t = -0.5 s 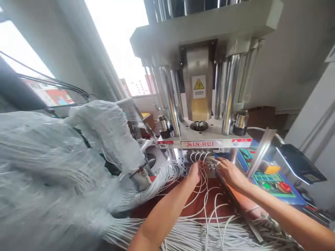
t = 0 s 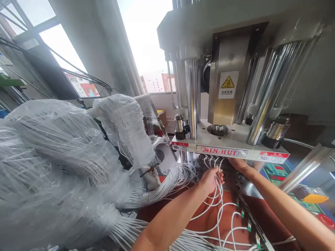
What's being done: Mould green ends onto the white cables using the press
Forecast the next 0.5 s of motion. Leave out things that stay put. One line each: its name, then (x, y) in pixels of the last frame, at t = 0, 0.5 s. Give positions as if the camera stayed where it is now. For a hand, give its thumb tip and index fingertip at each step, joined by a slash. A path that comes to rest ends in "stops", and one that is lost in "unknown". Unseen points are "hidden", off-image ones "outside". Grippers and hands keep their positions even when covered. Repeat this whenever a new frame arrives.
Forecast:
set of white cables with moulded ends: (217, 176) (216, 184)
left hand: (218, 165)/(220, 171) (221, 181)/(220, 195)

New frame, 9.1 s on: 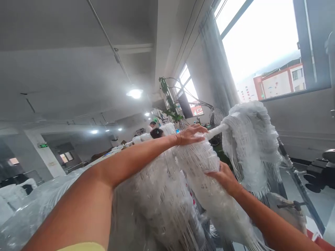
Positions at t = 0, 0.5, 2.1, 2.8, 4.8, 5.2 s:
plastic-wrapped bundle of white cables: (209, 178) (220, 172) (223, 151) stops
left hand: (206, 141)/(209, 137) (191, 148)/(203, 129) unknown
right hand: (207, 172)/(206, 164) (214, 151)/(211, 146) unknown

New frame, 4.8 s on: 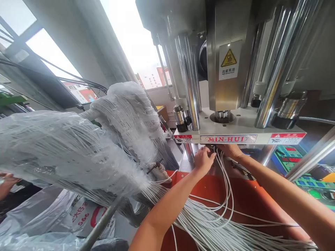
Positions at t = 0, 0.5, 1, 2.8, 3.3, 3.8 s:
metal cable jig bar: (216, 147) (215, 148) (215, 148) (227, 146) stops
set of white cables with green tips: (227, 181) (224, 181) (224, 182) (224, 184) (224, 188) (224, 188)
left hand: (214, 153)/(210, 153) (210, 155)/(211, 150) (207, 153)/(210, 147) (224, 153)/(226, 149) (225, 151)/(227, 152) (223, 151)/(223, 153)

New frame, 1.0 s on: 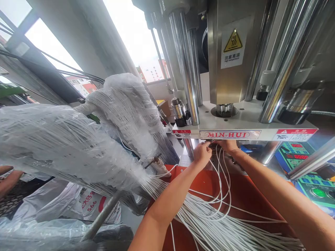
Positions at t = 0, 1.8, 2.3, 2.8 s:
metal cable jig bar: (216, 143) (228, 142) stops
left hand: (207, 148)/(210, 142) (224, 148)/(227, 145) (226, 146)/(228, 148) (224, 146)/(224, 149)

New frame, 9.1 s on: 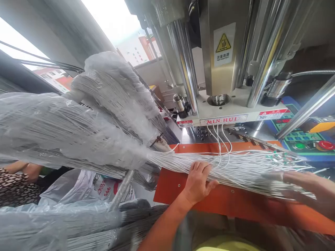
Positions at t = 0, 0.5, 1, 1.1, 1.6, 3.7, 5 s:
set of white cables with green tips: (221, 142) (221, 142) (221, 135) (219, 134) (223, 139) stops
few loose white cables: hidden hidden hidden hidden (232, 157) (256, 168) (294, 164)
left hand: (221, 182)/(215, 168) (236, 169)/(220, 153) (205, 134)/(208, 134) (205, 132)/(207, 130) (227, 155)/(234, 152) (263, 171)/(256, 173) (307, 173)/(292, 179)

